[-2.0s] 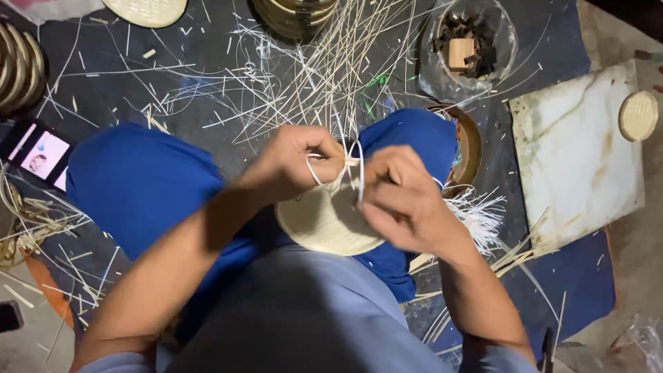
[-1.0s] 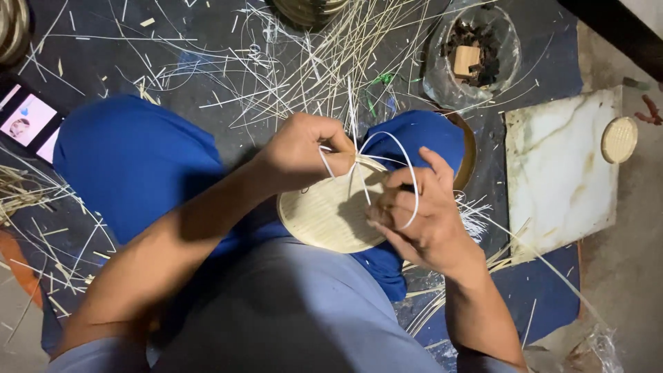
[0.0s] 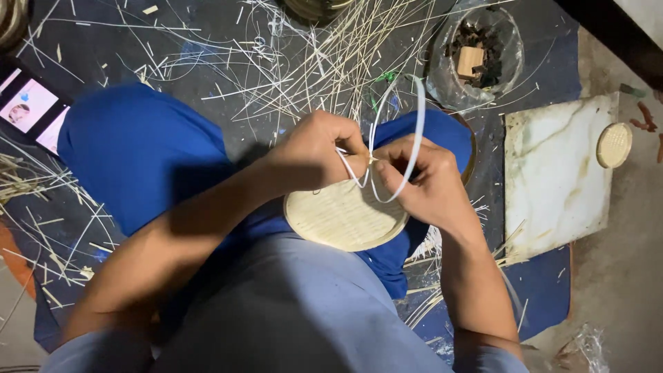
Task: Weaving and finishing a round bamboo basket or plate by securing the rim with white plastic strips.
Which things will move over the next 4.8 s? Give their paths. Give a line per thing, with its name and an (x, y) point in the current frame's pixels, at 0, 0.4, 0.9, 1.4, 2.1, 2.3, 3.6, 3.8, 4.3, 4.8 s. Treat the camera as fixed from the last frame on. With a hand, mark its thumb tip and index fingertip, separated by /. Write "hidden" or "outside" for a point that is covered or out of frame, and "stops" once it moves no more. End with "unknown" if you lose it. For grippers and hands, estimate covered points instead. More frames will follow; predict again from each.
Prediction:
white plastic strip: (421, 114) (439, 120) (370, 127) (374, 142) (374, 132) (411, 110) (401, 80) (403, 78) (384, 130) (365, 197)
long thin bamboo strip: (508, 285) hidden hidden hidden (517, 250) (528, 273) (516, 247) (514, 246) (510, 243) (502, 243)
left hand: (364, 167)/(359, 164) (365, 168)/(369, 149) (370, 169)/(373, 122) (372, 169)/(370, 154) (363, 164)/(361, 158) (361, 162)/(362, 159) (360, 158)/(359, 157) (360, 156)/(359, 156) (366, 158)/(362, 159) (361, 165)/(361, 166)
right hand: (379, 167)/(380, 160) (380, 171)/(383, 165) (378, 172)/(380, 165) (382, 169)/(383, 164) (389, 190)/(388, 170) (380, 178)/(384, 166) (361, 190)/(368, 178) (350, 202)/(362, 185) (356, 251)/(351, 219) (354, 278)/(353, 281)

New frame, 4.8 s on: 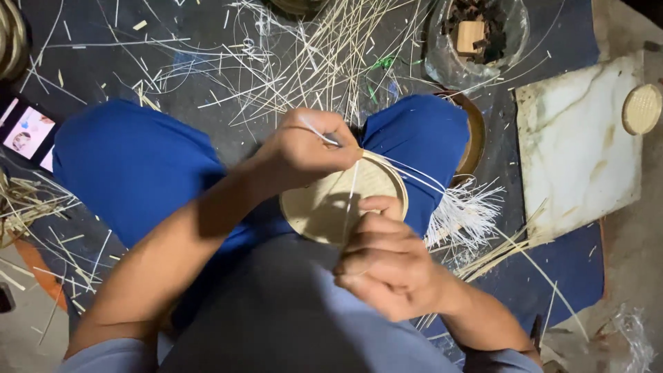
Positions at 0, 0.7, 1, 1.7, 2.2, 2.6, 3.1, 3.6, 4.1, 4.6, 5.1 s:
round woven bamboo tray: (343, 197) (340, 202) (354, 211) (367, 227) (353, 203) (347, 169) (346, 168) (353, 174) (355, 168) (352, 174) (351, 173)
white plastic strip: (352, 192) (293, 311) (399, 335) (398, 355) (340, 368) (328, 367) (319, 335) (383, 225) (379, 195) (397, 188) (411, 154)
long thin bamboo strip: (497, 230) (498, 240) (544, 282) hidden hidden hidden hidden hidden hidden hidden hidden
left hand: (348, 159)/(348, 159) (351, 156)/(354, 155) (364, 180)/(363, 175) (347, 235)/(333, 204) (367, 239)/(368, 221) (349, 222)/(351, 197) (339, 216)/(335, 192) (347, 218)/(342, 194) (350, 230)/(350, 206) stops
right hand: (344, 275)/(342, 278) (362, 178)/(359, 162) (389, 168)/(389, 163) (400, 208)/(398, 215) (388, 222)/(384, 224) (372, 214)/(371, 215) (368, 235)/(368, 230) (422, 256)/(426, 248) (347, 230)/(352, 218) (392, 234)/(394, 215) (427, 168)/(413, 174)

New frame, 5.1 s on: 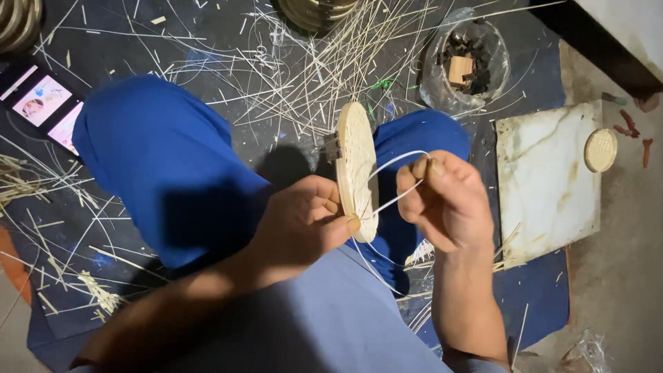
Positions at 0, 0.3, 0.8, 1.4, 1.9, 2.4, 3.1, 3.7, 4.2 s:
round woven bamboo tray: (357, 172) (356, 168) (341, 153) (335, 152) (339, 167) (343, 178) (315, 163) (315, 168) (337, 166)
white plastic strip: (416, 155) (412, 154) (406, 146) (369, 257) (388, 244) (395, 239) (324, 210) (317, 211) (395, 253)
left hand: (354, 223)/(349, 203) (349, 221)/(349, 198) (341, 207)/(339, 186) (333, 196)/(327, 181) (333, 205)/(340, 185) (336, 207)/(328, 199) (314, 185)/(309, 186) (307, 167)/(310, 180) (354, 193)/(338, 187)
right hand: (431, 168)/(418, 174) (397, 185)/(385, 186) (349, 225)/(361, 213) (400, 284)/(406, 285) (359, 201)/(362, 199) (348, 206)/(332, 181) (328, 207)/(327, 195) (326, 207)/(328, 203) (383, 196)/(379, 196)

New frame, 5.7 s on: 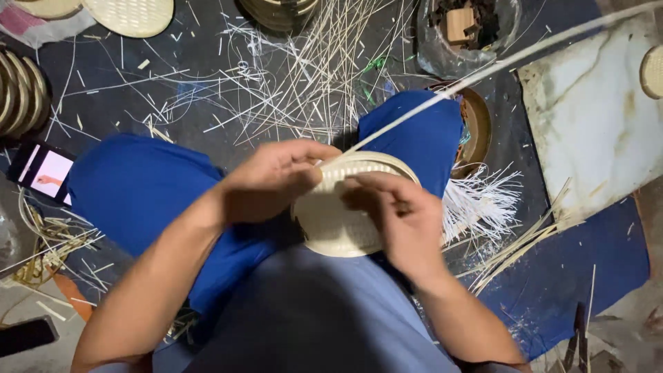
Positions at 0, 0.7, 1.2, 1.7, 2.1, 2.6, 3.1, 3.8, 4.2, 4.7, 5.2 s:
long thin bamboo strip: (487, 73) (478, 90) (445, 88) (454, 89) (440, 117) (433, 93) (461, 93) (548, 242) (555, 293) (557, 295) hidden
left hand: (317, 173)/(341, 159) (327, 192)/(343, 169) (323, 196)/(337, 169) (322, 190)/(338, 166) (331, 186)/(347, 166) (319, 191)/(338, 161) (322, 177)/(341, 164) (324, 170)/(337, 163) (338, 167)/(350, 159) (340, 166)/(349, 160) (328, 166)/(338, 161)
right hand: (375, 189)/(359, 179) (357, 176)/(344, 185) (347, 180)/(339, 186) (350, 175)/(342, 185) (354, 172)/(344, 180) (351, 172)/(341, 179) (352, 168)/(340, 176) (387, 166)/(391, 158) (387, 163)/(384, 159) (372, 163)/(369, 155) (365, 161)/(360, 158)

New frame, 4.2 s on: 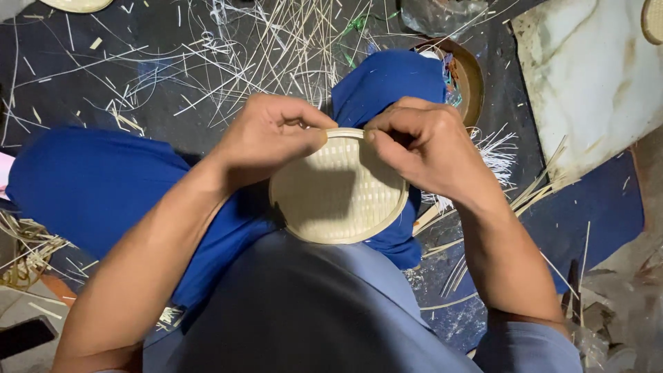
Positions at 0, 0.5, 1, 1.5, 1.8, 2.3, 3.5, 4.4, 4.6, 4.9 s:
round woven bamboo tray: (339, 186) (334, 187) (329, 187) (325, 188) (323, 189) (323, 184) (309, 208) (274, 215) (272, 211) (235, 171)
white plastic strip: hidden hidden hidden hidden hidden hidden (332, 123) (244, 195) (223, 195) (212, 225)
long thin bamboo strip: (549, 264) (551, 267) hidden hidden hidden hidden (389, 191) (365, 192) (370, 188) (397, 114)
left hand: (322, 140)/(334, 132) (323, 140)/(333, 133) (310, 140)/(321, 135) (306, 139)/(319, 132) (308, 133)/(311, 130) (309, 122)/(306, 124) (300, 175)/(307, 165) (258, 181)/(266, 156) (251, 176)/(261, 163) (196, 135)/(202, 122)
right hand: (374, 134)/(371, 130) (357, 134)/(355, 127) (350, 133)/(345, 130) (348, 129)/(345, 131) (339, 129)/(340, 130) (339, 116)/(338, 120) (374, 118)/(362, 75) (453, 233)/(459, 222) (443, 300)/(441, 285) (619, 114)/(618, 109)

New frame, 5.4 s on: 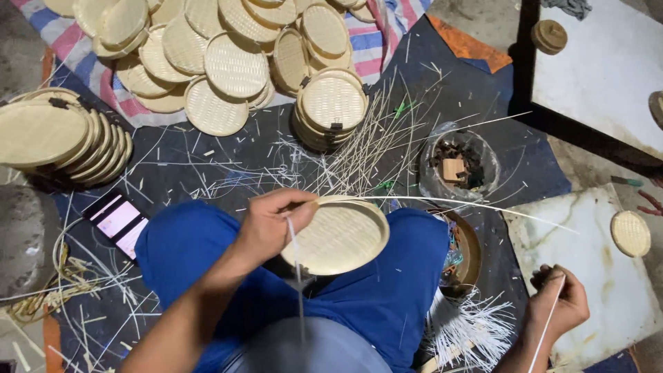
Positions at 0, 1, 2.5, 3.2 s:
round woven bamboo tray: (333, 235) (361, 227) (403, 242) (400, 238)
white plastic strip: (297, 275) (308, 266) (400, 290) (396, 277)
long thin bamboo strip: (456, 202) (498, 216) (544, 302) (539, 242)
left hand: (312, 209)/(315, 197) (350, 206)/(349, 192) (391, 252)/(396, 237) (370, 224)/(378, 213)
right hand: (558, 273)/(550, 270) (661, 318)/outside (433, 229)/(443, 219) (408, 238)/(423, 228)

